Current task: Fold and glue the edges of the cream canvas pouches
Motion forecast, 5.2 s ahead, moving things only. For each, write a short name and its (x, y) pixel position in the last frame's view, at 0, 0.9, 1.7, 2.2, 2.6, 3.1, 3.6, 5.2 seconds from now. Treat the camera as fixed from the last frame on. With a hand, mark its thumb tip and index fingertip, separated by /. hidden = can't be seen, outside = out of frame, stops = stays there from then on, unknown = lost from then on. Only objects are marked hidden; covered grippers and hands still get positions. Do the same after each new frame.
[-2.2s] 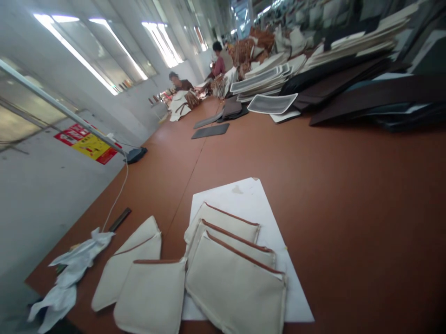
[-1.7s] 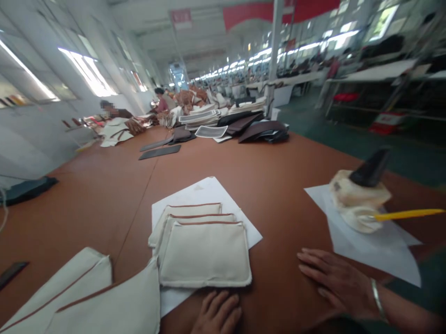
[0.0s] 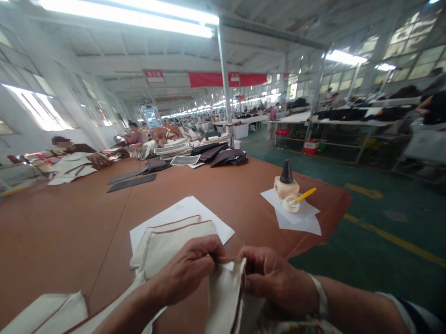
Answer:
cream canvas pouch with brown trim: (231, 299) (249, 276) (261, 264) (262, 265) (264, 265) (267, 264) (266, 270) (277, 254)
left hand: (209, 266)/(213, 266) (246, 250)/(239, 251) (261, 231)/(250, 241) (261, 230)/(252, 239) (261, 230)/(255, 239) (260, 237)/(257, 242) (265, 228)/(258, 244) (269, 228)/(273, 230)
right hand: (242, 281)/(236, 274) (250, 240)/(250, 244) (256, 222)/(260, 231) (258, 231)/(259, 233) (261, 228)/(262, 232) (265, 233)/(261, 232) (272, 238)/(269, 243) (288, 222)/(279, 227)

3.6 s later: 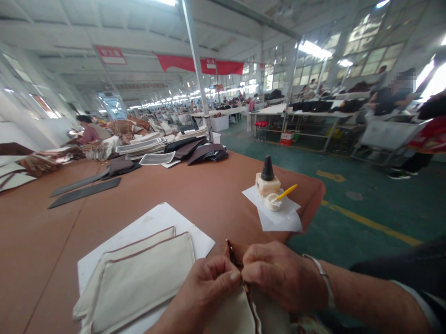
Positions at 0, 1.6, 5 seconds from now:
cream canvas pouch with brown trim: (249, 311) (270, 289) (222, 323)
left hand: (245, 270)/(238, 287) (250, 272)/(256, 269) unknown
right hand: (255, 287)/(251, 291) (275, 257)/(264, 260) (226, 287)/(229, 269)

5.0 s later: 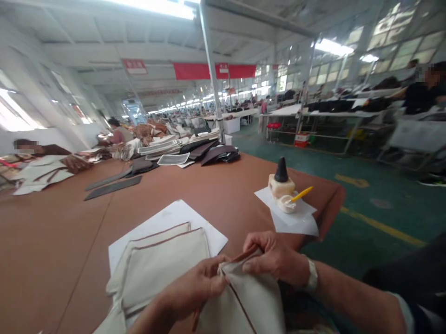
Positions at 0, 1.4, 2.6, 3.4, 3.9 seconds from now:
cream canvas pouch with brown trim: (240, 302) (248, 288) (258, 290) (254, 293) (262, 287)
right hand: (244, 271)/(246, 258) (250, 267)/(254, 266) (265, 254)/(254, 261) (258, 253)/(270, 277) (262, 259)/(262, 262)

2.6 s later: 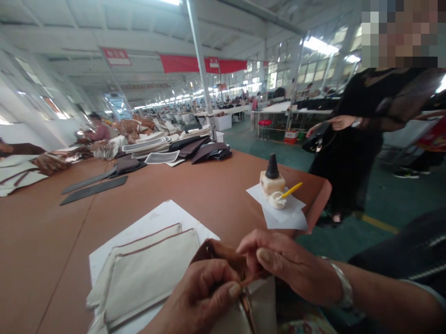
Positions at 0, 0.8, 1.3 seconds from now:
left hand: (245, 283)/(232, 302) (210, 252)/(227, 298) (239, 269)/(239, 286)
right hand: (255, 262)/(243, 268) (247, 263)/(260, 286) (252, 265)/(252, 267)

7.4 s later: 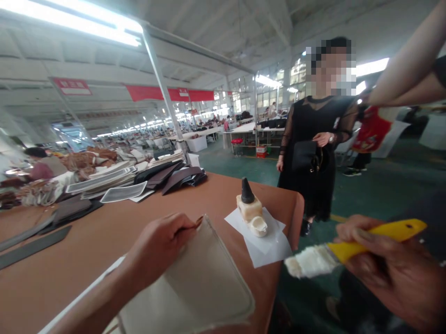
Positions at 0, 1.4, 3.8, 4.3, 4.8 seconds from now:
cream canvas pouch with brown trim: (195, 289) (187, 252) stops
left hand: (197, 228)/(195, 235) (149, 305)/(144, 306) unknown

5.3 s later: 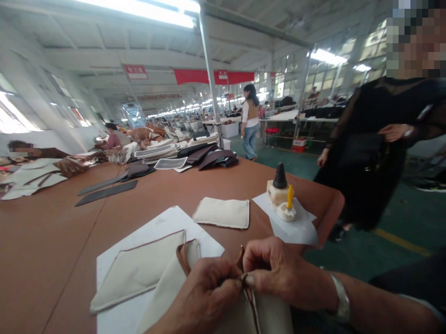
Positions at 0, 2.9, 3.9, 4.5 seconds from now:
cream canvas pouch with brown trim: (254, 314) (246, 287) (269, 311) (277, 310)
left hand: (243, 283)/(243, 296) (200, 306)/(204, 304) (269, 297)/(261, 300) (263, 294)/(259, 297)

